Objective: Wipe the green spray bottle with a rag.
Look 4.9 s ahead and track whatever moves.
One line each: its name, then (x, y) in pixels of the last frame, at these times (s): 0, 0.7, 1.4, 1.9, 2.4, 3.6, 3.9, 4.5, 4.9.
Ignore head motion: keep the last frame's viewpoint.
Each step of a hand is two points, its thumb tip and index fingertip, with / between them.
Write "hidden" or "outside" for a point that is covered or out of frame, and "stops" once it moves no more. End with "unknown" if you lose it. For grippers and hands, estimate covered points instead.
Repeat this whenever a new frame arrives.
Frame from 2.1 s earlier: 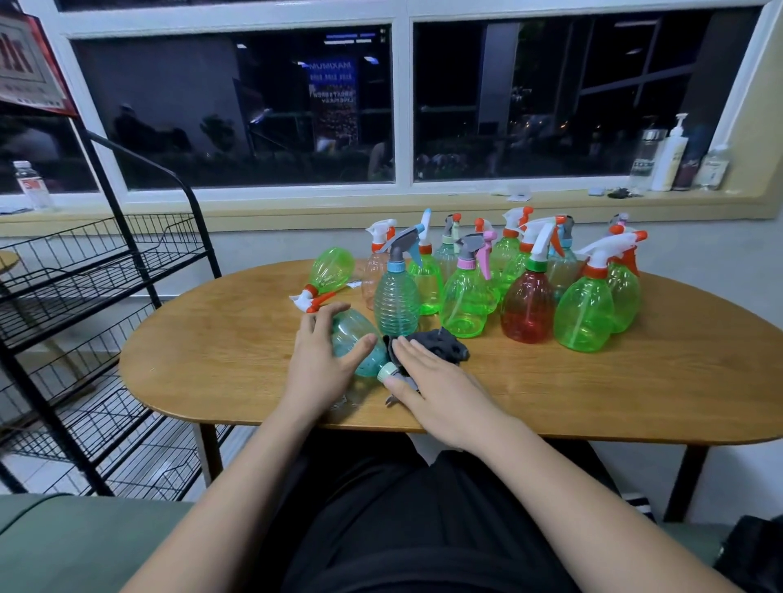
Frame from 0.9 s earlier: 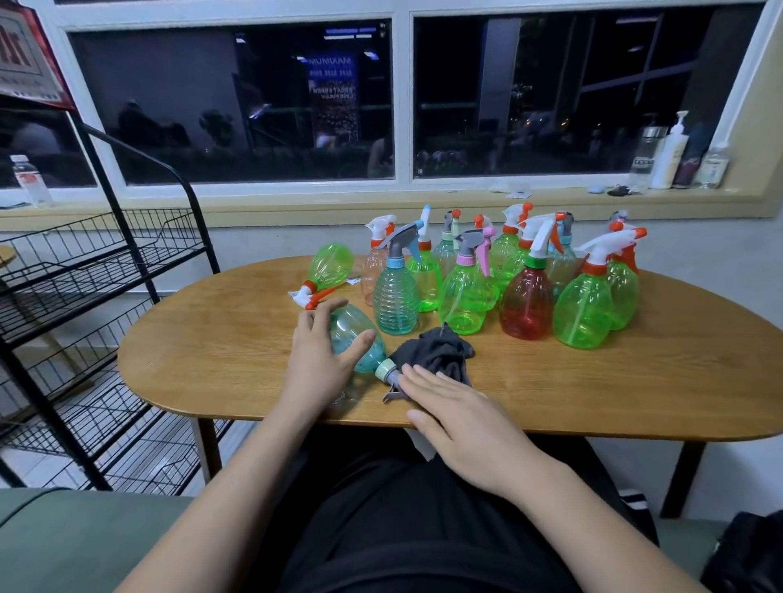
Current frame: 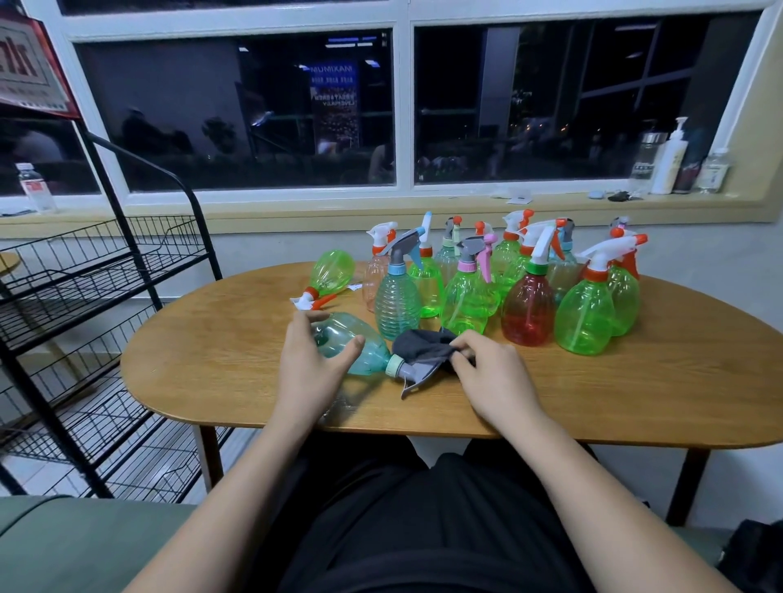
teal spray bottle with grey and mint trigger: (357, 347) (364, 333) (352, 339) (357, 342) (359, 340) (370, 352) (368, 342) (404, 344) (404, 344)
dark grey rag: (427, 350) (419, 342) (431, 357) (439, 362) (451, 356) (460, 355) (447, 353) (437, 326) (430, 321)
left hand: (361, 338)/(330, 318) (373, 355)/(333, 302) (364, 337)/(339, 309) (364, 337)/(337, 310) (372, 334)/(341, 309) (367, 374)/(385, 323) (366, 365)/(374, 317) (415, 347)/(397, 311) (420, 345)/(398, 310)
right hand: (456, 354)/(449, 351) (439, 348)/(424, 336) (367, 397)/(386, 342) (405, 398)/(419, 353) (375, 376)/(406, 340) (441, 374)/(430, 371) (467, 342)/(469, 364) (438, 294)/(421, 286) (413, 316)/(426, 292)

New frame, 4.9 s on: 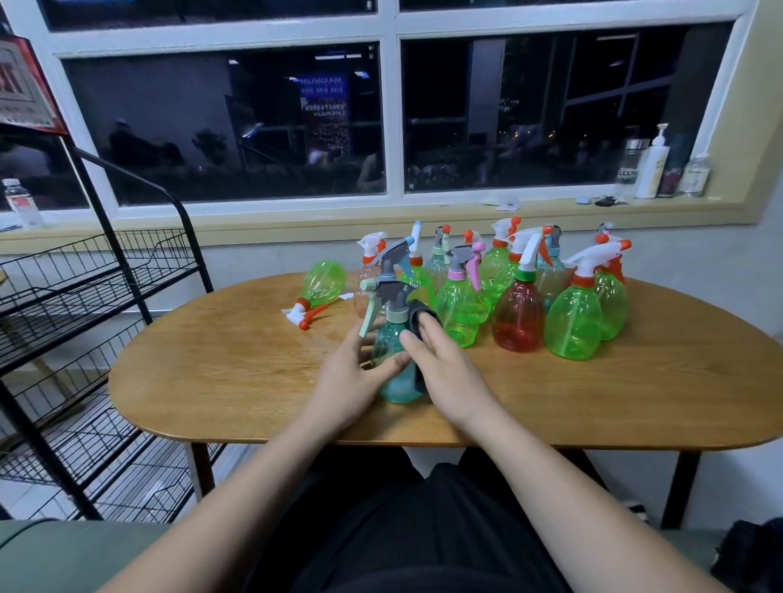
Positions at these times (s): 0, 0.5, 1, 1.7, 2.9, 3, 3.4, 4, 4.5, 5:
dark grey rag: (421, 330) (434, 373) (429, 383) (446, 358) (442, 371) (432, 393) (453, 363) (461, 361) (462, 360) (447, 379)
left hand: (411, 355)/(389, 320) (409, 350)/(391, 324) (401, 350)/(382, 321) (399, 347)/(387, 317) (405, 346)/(396, 321) (410, 344)/(400, 326) (411, 344)/(399, 328) (400, 338)/(397, 328) stops
right hand: (403, 326)/(416, 301) (406, 307)/(385, 322) (401, 311)/(390, 326) (398, 343)/(390, 336) (412, 326)/(401, 344) (404, 309)/(391, 332) (410, 330)/(399, 341) (403, 323)/(403, 337) (403, 315)/(397, 334) (404, 312)/(399, 339)

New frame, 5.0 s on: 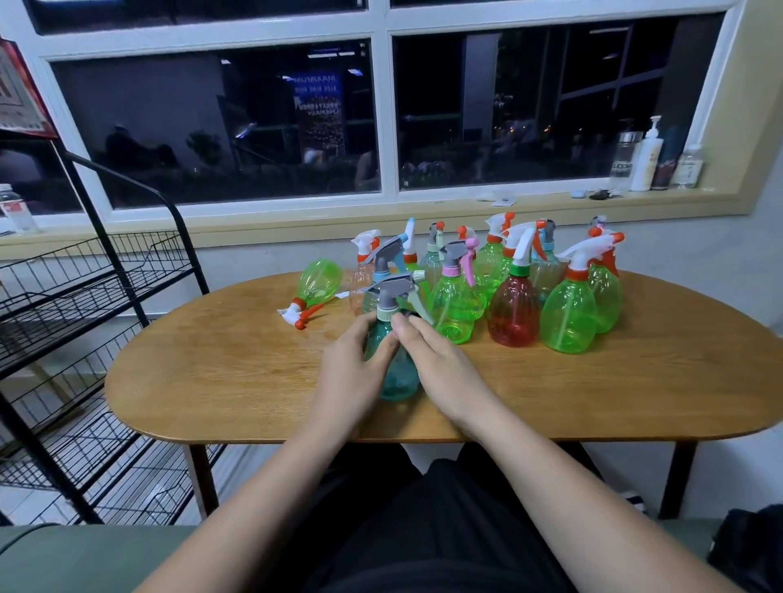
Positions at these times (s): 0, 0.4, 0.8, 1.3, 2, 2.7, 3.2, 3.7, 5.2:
teal spray bottle with grey and mint trigger: (390, 350) (391, 349) (392, 346) (391, 347) (397, 350) (397, 351) (384, 320) (376, 315) (368, 317)
dark grey rag: (442, 376) (431, 391) (442, 363) (441, 364) (416, 340) (431, 379) (433, 361) (423, 361) (418, 375)
left hand: (394, 333)/(390, 315) (405, 341)/(389, 314) (399, 337)/(387, 309) (402, 336)/(391, 315) (404, 339)/(399, 321) (417, 363)/(400, 320) (405, 328)/(378, 299) (395, 317)/(371, 299) (394, 330)/(354, 291)
right hand: (397, 309)/(393, 337) (402, 311)/(392, 328) (399, 335)/(396, 333) (405, 322)/(397, 325) (411, 313)/(403, 306) (418, 326)/(409, 325) (442, 315)/(414, 322) (457, 305)/(408, 322) (422, 359)/(411, 350)

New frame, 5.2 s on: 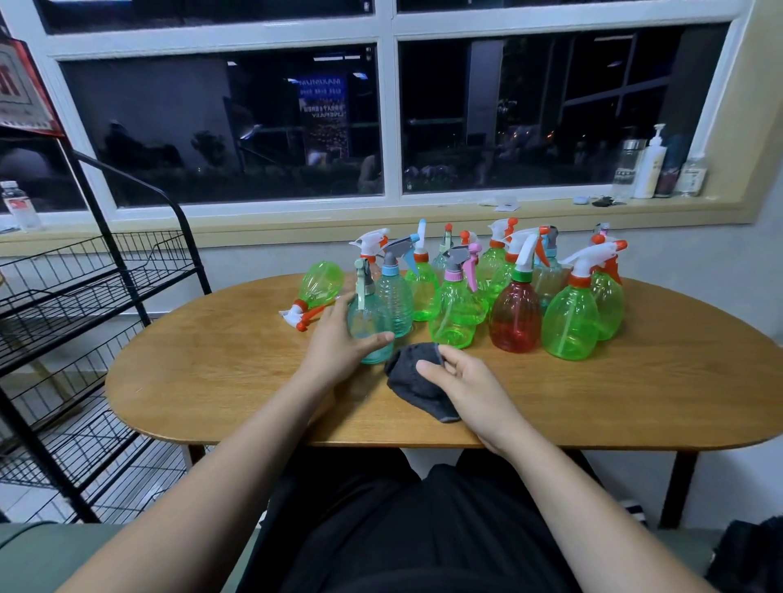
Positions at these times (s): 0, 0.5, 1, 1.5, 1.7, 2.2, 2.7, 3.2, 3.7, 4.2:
green spray bottle with white and orange trigger: (318, 287) (318, 287) (315, 289) (296, 321) (293, 344) (305, 365) (321, 354) (317, 344) (320, 301) (325, 261)
dark grey rag: (418, 379) (416, 379) (416, 380) (415, 379) (415, 379) (414, 378) (414, 366) (411, 374) (395, 373) (407, 358)
left hand: (396, 334)/(356, 294) (310, 326)/(298, 306) (321, 323)/(307, 312) (328, 363)/(312, 355) (339, 393)/(325, 380) (330, 350)/(316, 330) (339, 330)/(317, 312) stops
right hand: (423, 363)/(412, 354) (416, 363)/(411, 365) (420, 365)/(413, 362) (416, 361)/(415, 368) (416, 362)/(416, 368) (416, 363)/(418, 369) (392, 363)/(381, 365) (368, 421)/(370, 403) (350, 439)/(352, 408) (352, 391)/(365, 385)

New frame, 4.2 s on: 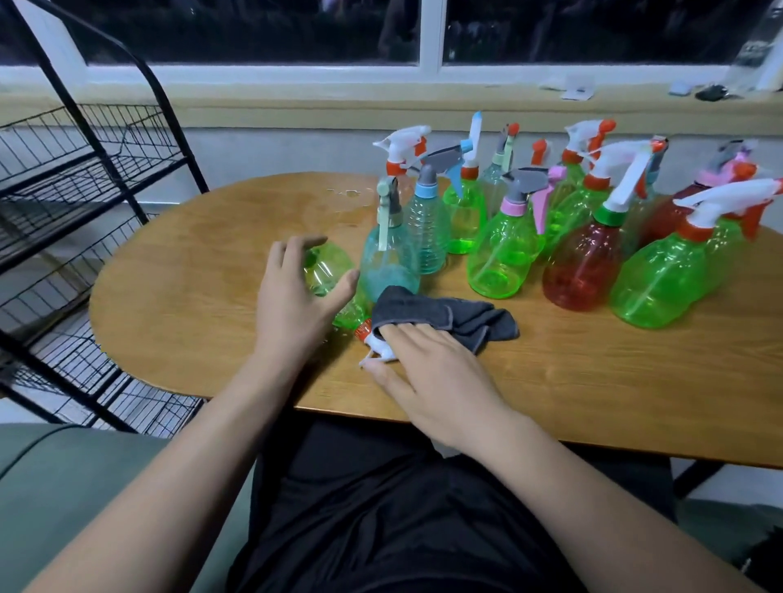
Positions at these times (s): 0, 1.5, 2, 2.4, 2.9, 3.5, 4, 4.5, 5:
green spray bottle with white and orange trigger: (336, 290) (335, 253) (345, 235) (361, 221) (363, 240) (369, 243) (370, 241) (389, 255) (400, 263)
dark grey rag: (440, 319) (442, 275) (449, 255) (414, 237) (444, 264) (460, 261) (463, 256) (472, 254) (495, 260)
left hand: (353, 273)/(326, 243) (338, 237)/(301, 212) (352, 223)/(315, 193) (372, 245)/(320, 187) (368, 254)/(340, 207) (377, 245)/(342, 220) (376, 253)/(345, 223) (390, 257)/(372, 229) (398, 299)/(402, 227)
right hand: (371, 359)/(386, 344) (387, 304)/(394, 256) (393, 273)/(402, 232) (421, 254)/(411, 232) (391, 317)/(393, 279) (412, 301)/(430, 282) (420, 288)/(428, 272) (426, 281)/(431, 262) (457, 277)/(462, 296)

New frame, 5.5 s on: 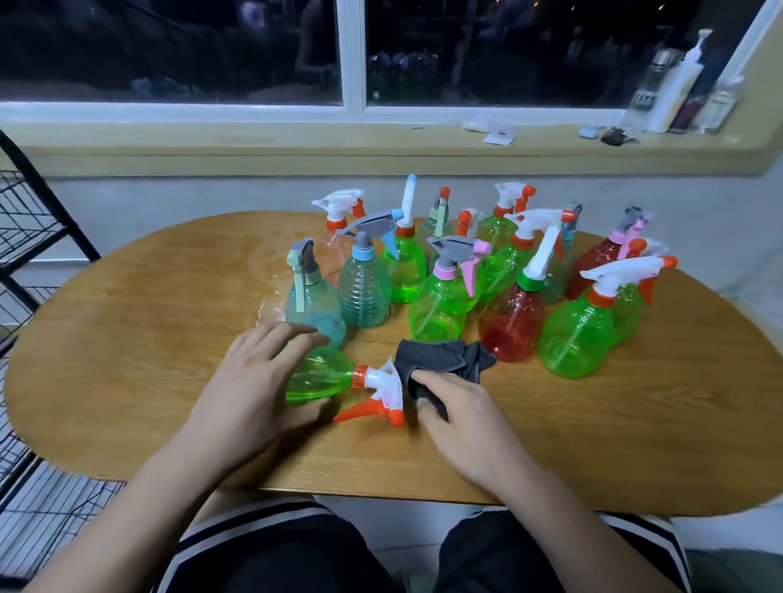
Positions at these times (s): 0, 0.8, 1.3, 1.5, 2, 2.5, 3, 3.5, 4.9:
green spray bottle with white and orange trigger: (323, 373) (378, 388) (378, 381) (381, 371) (393, 356) (395, 341) (394, 334) (395, 323) (401, 302)
dark grey rag: (440, 364) (432, 364) (412, 353) (417, 352) (433, 312) (435, 316) (441, 285) (439, 290) (435, 299)
left hand: (334, 405)/(327, 343) (389, 403)/(370, 358) (395, 387)/(383, 347) (399, 379)/(386, 338) (420, 368)/(394, 316) (387, 338)/(388, 302) (410, 333)/(392, 310) (409, 313)/(393, 289) (406, 296)/(395, 276)
right hand: (425, 401)/(411, 382) (439, 342)/(423, 331) (418, 345)/(407, 310) (416, 346)/(414, 314) (430, 305)/(436, 264) (435, 321)/(442, 276) (445, 309)/(459, 254) (433, 313)/(458, 259) (433, 304)/(432, 268)

